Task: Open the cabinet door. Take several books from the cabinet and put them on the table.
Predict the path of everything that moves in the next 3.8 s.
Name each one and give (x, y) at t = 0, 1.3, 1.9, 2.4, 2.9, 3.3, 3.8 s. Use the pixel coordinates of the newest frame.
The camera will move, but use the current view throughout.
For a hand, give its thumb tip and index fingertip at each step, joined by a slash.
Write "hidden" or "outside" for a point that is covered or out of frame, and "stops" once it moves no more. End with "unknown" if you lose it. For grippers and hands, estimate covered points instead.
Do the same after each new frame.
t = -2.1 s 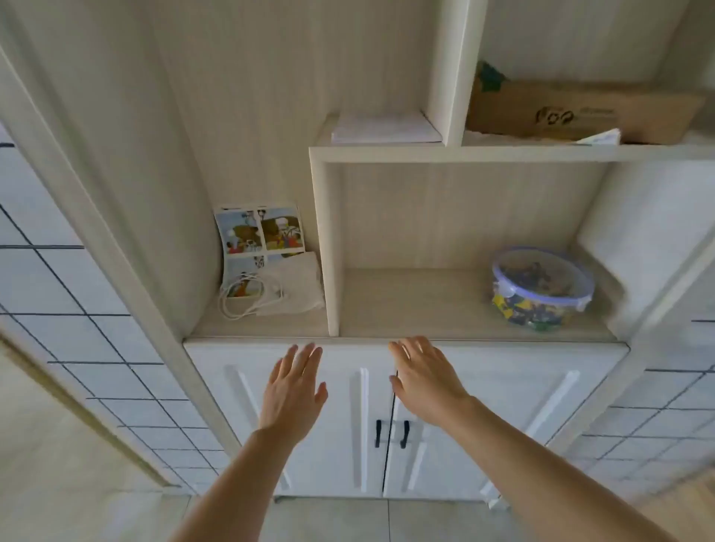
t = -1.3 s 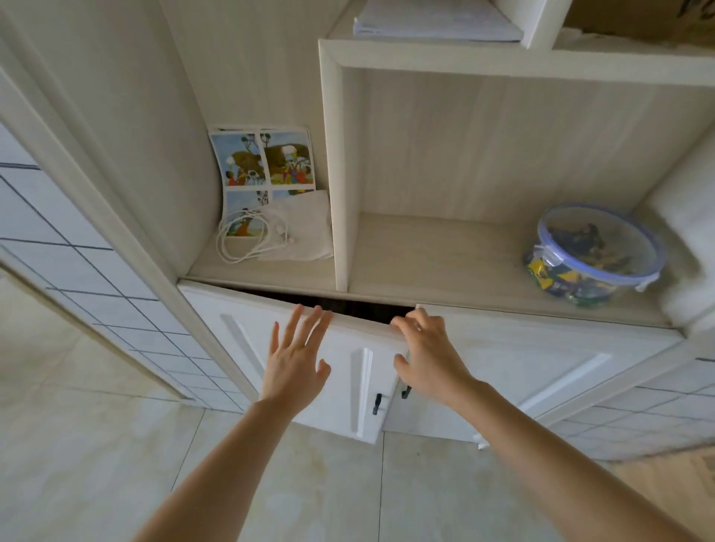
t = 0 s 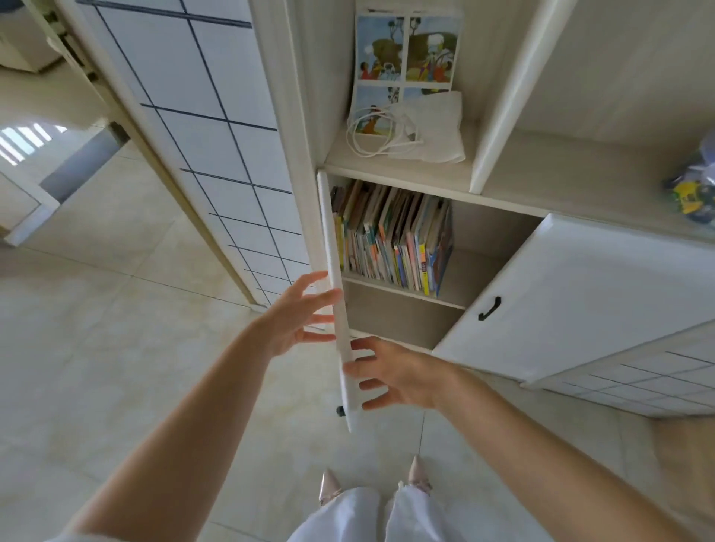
white cabinet door with black handle: (340, 313) (313, 259) stops
left hand: (344, 295)/(332, 276) (339, 256)/(342, 231) (424, 275)/(416, 259) (432, 275)/(421, 255) (434, 277)/(419, 251) (446, 279)/(439, 252) (438, 279)/(425, 254)
right hand: (340, 371)/(343, 349) (425, 324)/(420, 322) (426, 235)/(435, 242) (418, 228)/(433, 232) (413, 228)/(426, 234) (431, 223)/(438, 238) (417, 229)/(435, 235)

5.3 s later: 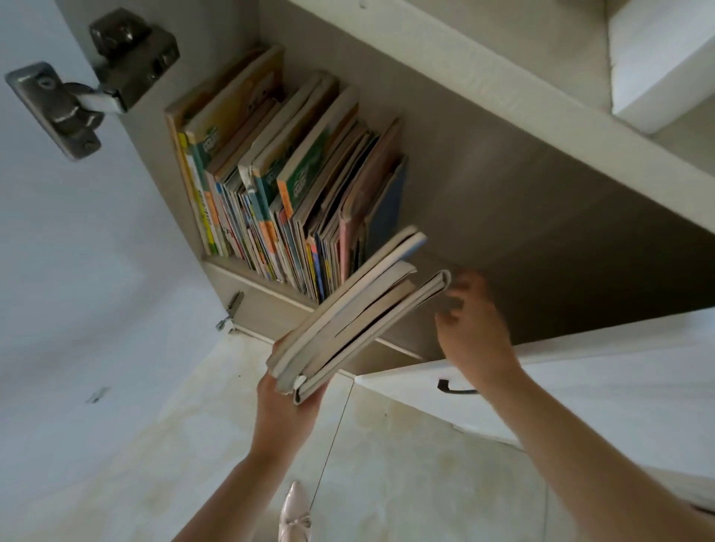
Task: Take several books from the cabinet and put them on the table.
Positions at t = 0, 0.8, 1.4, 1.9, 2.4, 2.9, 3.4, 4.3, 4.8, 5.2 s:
stack of books with blue cartoon cover: (355, 318) (311, 331) outside hidden hidden hidden hidden hidden hidden hidden
left hand: (332, 373)/(314, 333) (289, 381)/(268, 335) outside/(110, 478) unknown
right hand: (430, 313)/(438, 280) (371, 340)/(370, 290) (360, 467)/(358, 432) unknown

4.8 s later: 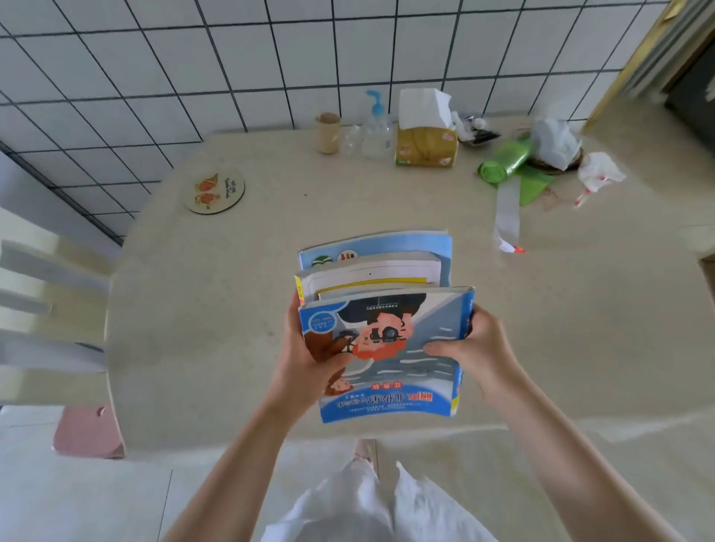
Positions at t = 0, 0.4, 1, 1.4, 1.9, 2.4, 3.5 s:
stack of books with blue cartoon cover: (383, 335) (373, 317) (373, 318) (375, 316) (359, 280) (356, 286) (354, 276)
left hand: (350, 359)/(326, 300) (335, 347)/(317, 310) (339, 354)/(317, 311) (341, 347)/(319, 313) (335, 284)/(314, 269) (330, 282)/(315, 275) (338, 263)/(328, 248)
right hand: (425, 352)/(439, 321) (407, 341)/(420, 314) (410, 356)/(415, 303) (414, 341)/(417, 317) (393, 274)/(396, 263) (386, 281)/(391, 273) (413, 281)/(416, 265)

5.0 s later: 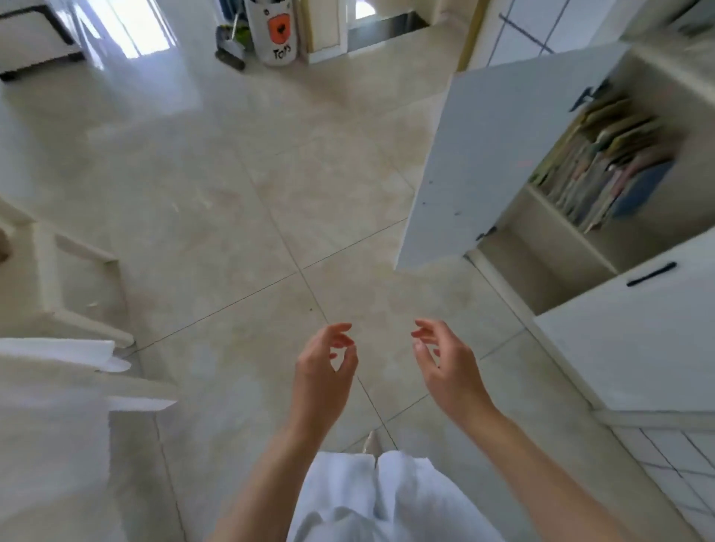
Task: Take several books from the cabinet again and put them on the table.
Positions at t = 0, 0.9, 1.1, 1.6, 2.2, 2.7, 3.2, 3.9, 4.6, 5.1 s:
stack of books with light blue and red covers: (631, 192) (631, 192) (631, 192) (631, 192) (640, 194) (639, 197) (637, 197) (673, 205) (626, 215) (614, 243)
left hand: (351, 348)/(354, 328) (574, 189)/(588, 180) (602, 186)/(615, 177) (614, 198)/(617, 188) (622, 203)/(624, 184) (618, 208)/(622, 185) (628, 209)/(626, 182) (638, 219)/(637, 196) (620, 226)/(615, 207) (607, 221)/(609, 210)
right hand: (418, 341)/(415, 323) (646, 214)/(648, 213) (674, 196)/(671, 198) (657, 169)/(658, 182) (642, 158)/(643, 167) (640, 165)/(643, 174) (640, 169)/(638, 178) (661, 189)/(659, 189) (620, 192)/(632, 196) (628, 219)/(640, 216)

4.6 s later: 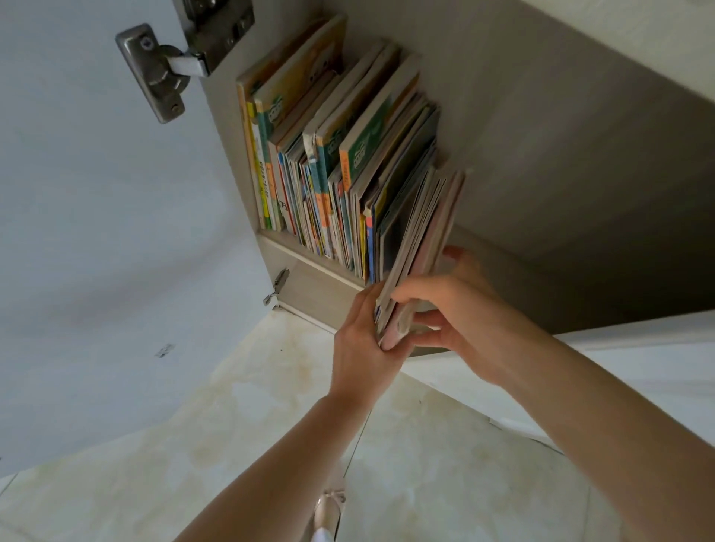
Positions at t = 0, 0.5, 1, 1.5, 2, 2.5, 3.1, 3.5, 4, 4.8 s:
stack of books with light blue and red covers: (419, 251) (426, 296) (387, 306) (342, 345) outside hidden hidden hidden hidden hidden
left hand: (419, 328)/(393, 283) (391, 333)/(385, 300) (361, 340)/(352, 315) (308, 358)/(279, 319) outside unknown
right hand: (382, 298)/(411, 261) (425, 291)/(439, 266) (422, 301)/(432, 252) (399, 347)/(411, 313) outside/(359, 448) unknown

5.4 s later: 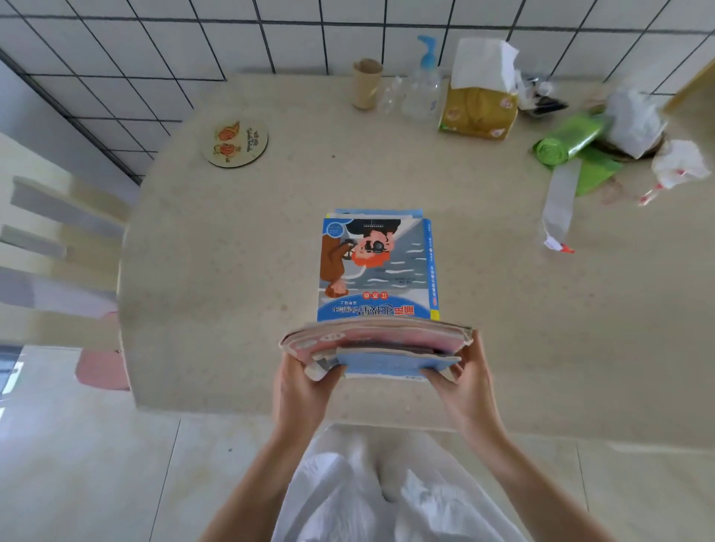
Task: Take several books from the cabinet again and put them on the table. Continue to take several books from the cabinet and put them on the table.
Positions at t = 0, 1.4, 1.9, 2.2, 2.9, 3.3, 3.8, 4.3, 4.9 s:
stack of books with light blue and red covers: (378, 349) (405, 294) (379, 278) (379, 281) (379, 287) (375, 279) (374, 263) (374, 263) hidden
left hand: (343, 369)/(323, 346) (375, 289)/(348, 275) (356, 268)/(332, 253) (357, 273)/(329, 256) (360, 282)/(331, 255) (353, 275)/(333, 232) (452, 393)/(474, 377) outside outside
right hand: (424, 373)/(438, 341) (444, 296)/(450, 281) (417, 263)/(421, 251) (420, 270)/(424, 253) (418, 288)/(421, 255) (441, 301)/(450, 278) (493, 443)/(514, 422) outside unknown

